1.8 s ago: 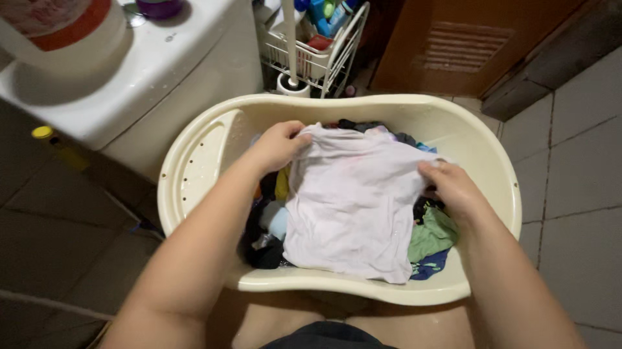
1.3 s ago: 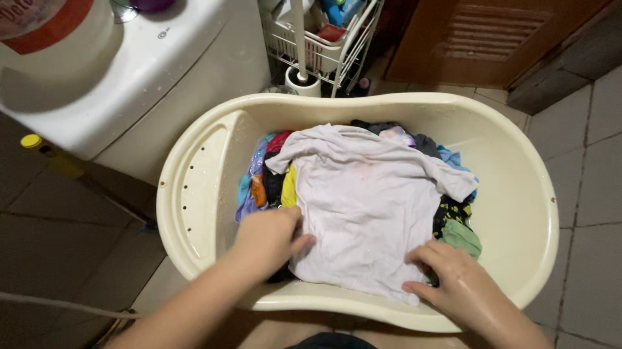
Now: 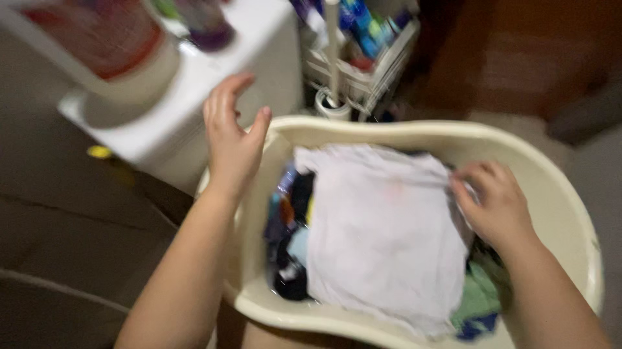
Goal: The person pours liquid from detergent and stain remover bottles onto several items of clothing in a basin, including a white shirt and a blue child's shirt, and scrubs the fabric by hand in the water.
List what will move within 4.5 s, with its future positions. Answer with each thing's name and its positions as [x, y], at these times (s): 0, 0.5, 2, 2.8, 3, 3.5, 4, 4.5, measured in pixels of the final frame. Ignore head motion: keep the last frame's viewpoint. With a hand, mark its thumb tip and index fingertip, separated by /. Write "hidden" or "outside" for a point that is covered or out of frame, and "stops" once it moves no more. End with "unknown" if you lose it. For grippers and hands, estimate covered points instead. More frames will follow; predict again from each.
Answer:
purple bottle with orange cap: [204, 21] outside [350, 269] [355, 259] [357, 258] [357, 258] [355, 255] [359, 251]
left hand: [265, 113]/[250, 82] outside [300, 271]/[322, 224] [304, 257]/[329, 220] [306, 257]/[330, 221] [307, 256]/[331, 222] [309, 256]/[331, 221] [313, 256]/[331, 214]
right hand: [453, 185]/[458, 178] [424, 196]/[423, 184] [429, 224]/[429, 217] [428, 223]/[430, 219] [428, 223]/[430, 220] [428, 225]/[429, 219] [427, 224]/[429, 222] [416, 245]/[410, 242]

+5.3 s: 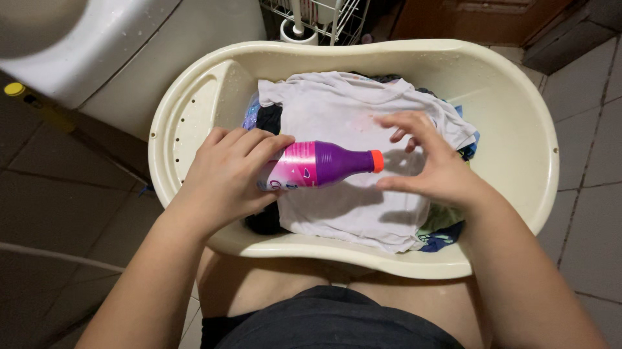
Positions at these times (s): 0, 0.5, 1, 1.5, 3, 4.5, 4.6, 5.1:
purple bottle with orange cap: [306, 165] [310, 172] [286, 165] [253, 209] [249, 109] outside outside outside
left hand: [281, 194]/[289, 140] [279, 195]/[293, 149] [256, 195]/[265, 140] [225, 240]/[236, 184] [249, 145]/[229, 97] [190, 27]/outside outside outside
right hand: [380, 182]/[378, 128] [407, 141]/[399, 113] [403, 141]/[397, 118] [412, 128]/[415, 111] [436, 119]/[440, 111] [426, 123]/[430, 113] [424, 123]/[428, 112] [418, 130]/[420, 119]

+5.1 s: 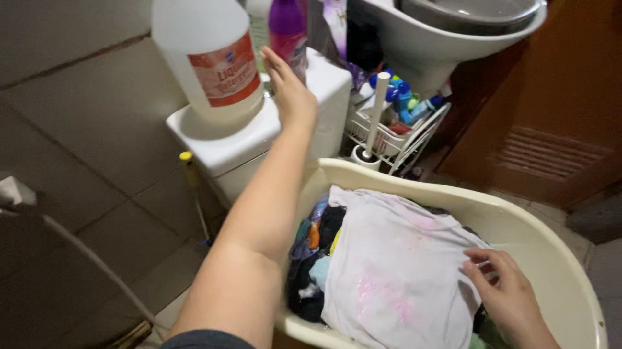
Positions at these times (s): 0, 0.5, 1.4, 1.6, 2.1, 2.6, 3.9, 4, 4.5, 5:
white shirt: [400, 271] [401, 275] [408, 324] [401, 323] [428, 310] [416, 279] [335, 195] [339, 143] [334, 61] [338, 89]
purple bottle with orange cap: [289, 34] [302, 88] stops
left hand: [296, 88]/[260, 49] [365, 204]/[370, 189] [354, 280]/[355, 270] [347, 311]/[353, 274] [402, 244]/[400, 248] [372, 232]/[375, 239] [329, 195]/[334, 189] [332, 145]/[336, 141] [348, 81]/[331, 62] [365, 172]/[368, 158]
right hand: [463, 263]/[465, 254] [470, 263]/[477, 243] [469, 338]/[462, 310] [440, 332]/[446, 291] [440, 320]/[431, 296] [451, 249]/[418, 244] [401, 238]/[394, 226] [397, 238]/[392, 228] [390, 245]/[383, 235] [416, 250]/[418, 242]

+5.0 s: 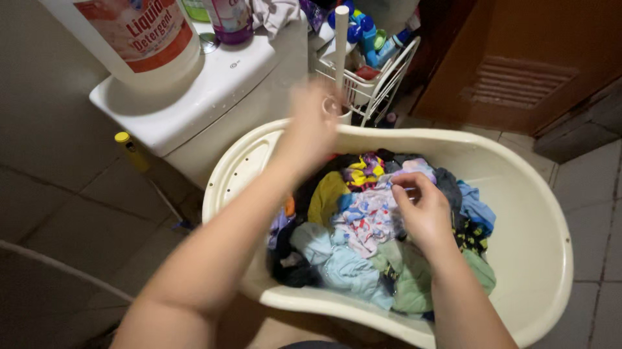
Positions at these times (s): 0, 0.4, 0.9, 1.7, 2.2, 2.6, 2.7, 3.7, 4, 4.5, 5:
car-print child's shirt with blue collar: [369, 218] [386, 206] [385, 213] [395, 183] [374, 204] [372, 185] [384, 193] [369, 187] [392, 220] [382, 190] [416, 185]
left hand: [331, 114]/[332, 98] [371, 241]/[381, 222] [386, 190]/[385, 195] [418, 208]/[407, 201] [388, 176]/[390, 146] [339, 150]/[343, 138] [350, 168]/[366, 142] [322, 127]/[335, 127] [380, 205]/[380, 178] [351, 148]/[341, 156] [377, 154]/[362, 159]
right hand: [393, 190]/[394, 182] [387, 225]/[396, 198] [408, 214]/[413, 186] [402, 178]/[389, 182] [395, 192]/[381, 167] [417, 201]/[411, 193] [421, 192]/[415, 186] [435, 181]/[428, 171] [408, 198]/[408, 171] [401, 193]/[410, 171] [486, 154]/[473, 157]

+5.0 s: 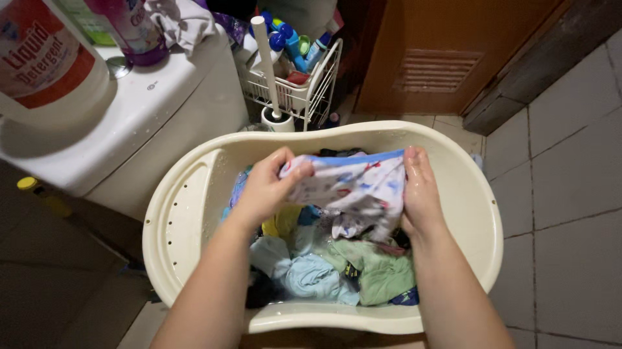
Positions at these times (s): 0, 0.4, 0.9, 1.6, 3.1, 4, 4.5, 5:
car-print child's shirt with blue collar: [354, 190] [329, 237] [327, 230] [333, 241] [332, 197] [371, 225] [309, 214] [323, 213]
left hand: [311, 168]/[300, 174] [344, 177]/[329, 189] [322, 167]/[321, 173] [348, 197]/[342, 195] [266, 150]/[274, 158] [335, 190]/[326, 164] [277, 169]/[271, 158] [292, 181]/[278, 191]
right hand: [411, 150]/[401, 155] [343, 189]/[323, 195] [329, 181]/[310, 191] [335, 193]/[323, 203] [409, 174]/[403, 173] [369, 184]/[367, 177] [339, 233]/[339, 218] [363, 192]/[370, 200]

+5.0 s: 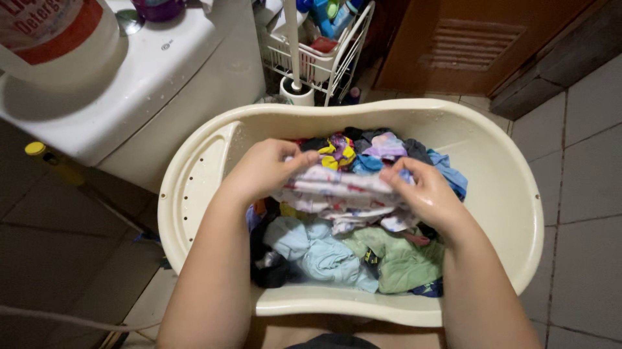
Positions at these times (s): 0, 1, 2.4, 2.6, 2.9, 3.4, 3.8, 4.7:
car-print child's shirt with blue collar: [345, 197] [354, 218] [315, 230] [311, 220] [343, 214] [352, 232] [352, 224] [346, 223]
left hand: [316, 161]/[299, 171] [365, 166]/[362, 158] [294, 239]/[342, 210] [252, 202]/[279, 177] [241, 207]/[275, 176] [334, 207]/[339, 176] [325, 252]/[327, 173] [321, 228]/[327, 164]
right hand: [389, 177]/[394, 187] [374, 176]/[354, 181] [335, 234]/[338, 216] [398, 215]/[402, 209] [517, 191]/[527, 175] [369, 217]/[373, 186] [373, 265]/[394, 185] [361, 231]/[377, 174]

